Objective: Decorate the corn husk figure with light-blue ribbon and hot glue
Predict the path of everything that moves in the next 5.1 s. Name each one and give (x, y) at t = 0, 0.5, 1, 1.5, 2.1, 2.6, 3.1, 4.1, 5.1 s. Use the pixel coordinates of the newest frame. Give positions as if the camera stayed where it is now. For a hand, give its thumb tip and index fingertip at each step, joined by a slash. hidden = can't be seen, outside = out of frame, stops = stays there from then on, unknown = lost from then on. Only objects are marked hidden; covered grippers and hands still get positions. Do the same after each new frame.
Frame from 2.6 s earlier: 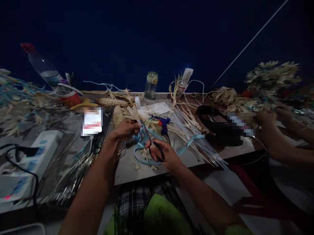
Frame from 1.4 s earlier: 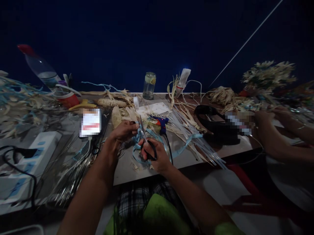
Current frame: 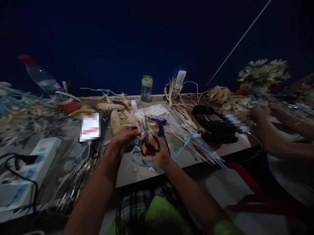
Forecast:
black-handled scissors: (147, 136) (147, 128) (141, 137) stops
small corn husk figure: (134, 121) (129, 117) (132, 117) (132, 116) (134, 114) (137, 113) (141, 118) (143, 116) (147, 99)
left hand: (142, 131)/(139, 134) (134, 122)/(132, 120) (137, 122)/(134, 118) (137, 122)/(137, 120) (140, 122)/(140, 121) (140, 122)/(140, 120) (140, 121)/(137, 123) (145, 126)/(142, 126) (140, 123)/(140, 123)
right hand: (149, 134)/(142, 139) (144, 133)/(148, 129) (141, 124)/(140, 126) (142, 125)/(140, 128) (143, 122)/(142, 127) (140, 122)/(138, 128) (145, 119)/(145, 123) (142, 121)/(144, 123) (146, 103)/(147, 107)

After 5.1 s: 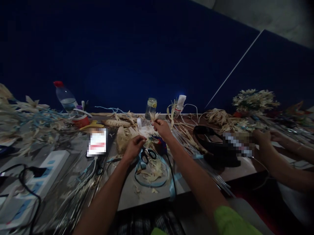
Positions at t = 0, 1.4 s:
small corn husk figure: (153, 119) (136, 119)
right hand: (152, 122)/(153, 126) (138, 121)/(140, 122)

